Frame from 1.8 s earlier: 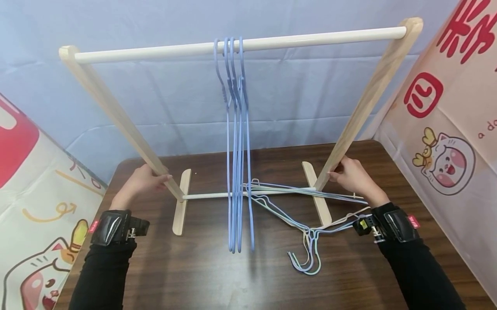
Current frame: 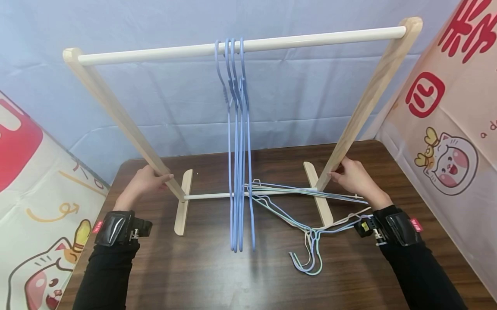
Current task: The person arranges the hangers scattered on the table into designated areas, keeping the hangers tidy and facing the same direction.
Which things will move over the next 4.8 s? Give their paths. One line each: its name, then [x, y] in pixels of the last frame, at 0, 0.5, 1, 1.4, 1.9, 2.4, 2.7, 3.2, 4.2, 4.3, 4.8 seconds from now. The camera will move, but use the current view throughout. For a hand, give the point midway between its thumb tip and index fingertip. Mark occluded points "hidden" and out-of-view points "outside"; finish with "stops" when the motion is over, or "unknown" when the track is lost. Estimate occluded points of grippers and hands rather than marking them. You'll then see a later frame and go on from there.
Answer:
right hand: [337, 169] [340, 178] [339, 197] [330, 214] [324, 230] [326, 230] [325, 229] [325, 224] [323, 224] [321, 223] [320, 218]

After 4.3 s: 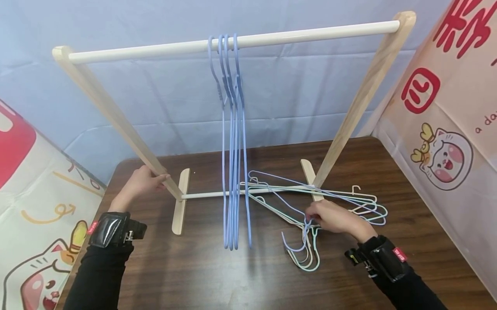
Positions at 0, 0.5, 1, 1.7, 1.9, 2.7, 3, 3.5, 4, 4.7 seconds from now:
blue hanger: [310, 201] [310, 200] [310, 197] [310, 194] [308, 194] [307, 189] [307, 184] [310, 182] [314, 178] [312, 170]
right hand: [319, 220] [317, 216] [319, 208] [326, 198] [322, 195] [322, 184] [325, 181] [326, 177] [325, 174] [319, 163]

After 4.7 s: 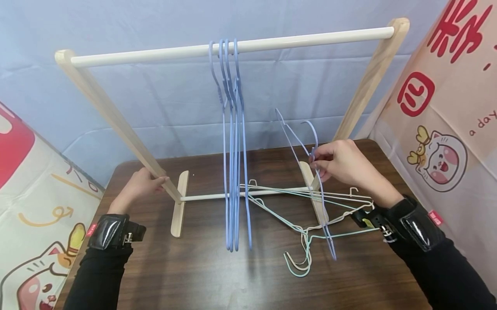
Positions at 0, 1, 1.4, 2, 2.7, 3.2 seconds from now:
blue hanger: [311, 171] [292, 148] [288, 140] [280, 131] [274, 126] [272, 124]
right hand: [317, 164] [297, 137] [293, 128] [284, 114] [278, 108] [274, 107]

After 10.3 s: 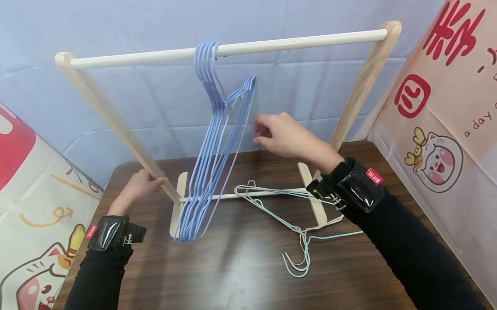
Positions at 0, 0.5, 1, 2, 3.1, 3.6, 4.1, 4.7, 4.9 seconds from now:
right hand: [261, 138] [279, 157] [298, 187] [318, 233] [321, 229] stops

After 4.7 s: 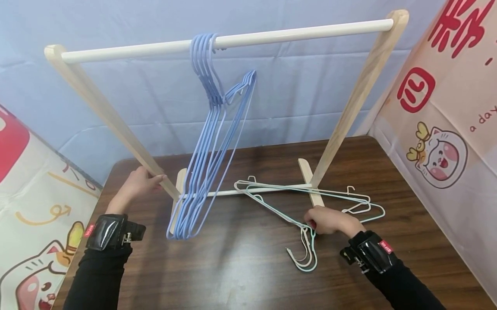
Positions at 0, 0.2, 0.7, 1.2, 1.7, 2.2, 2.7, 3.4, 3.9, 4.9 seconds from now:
mint green hanger: [309, 208] [310, 209] [311, 210] [310, 209] [312, 207] [312, 206] [311, 203] [309, 198] [309, 196] [310, 191]
right hand: [324, 227] [325, 227] [326, 227] [324, 225] [328, 220] [325, 211] [329, 202] [326, 197] [326, 193] [324, 187]

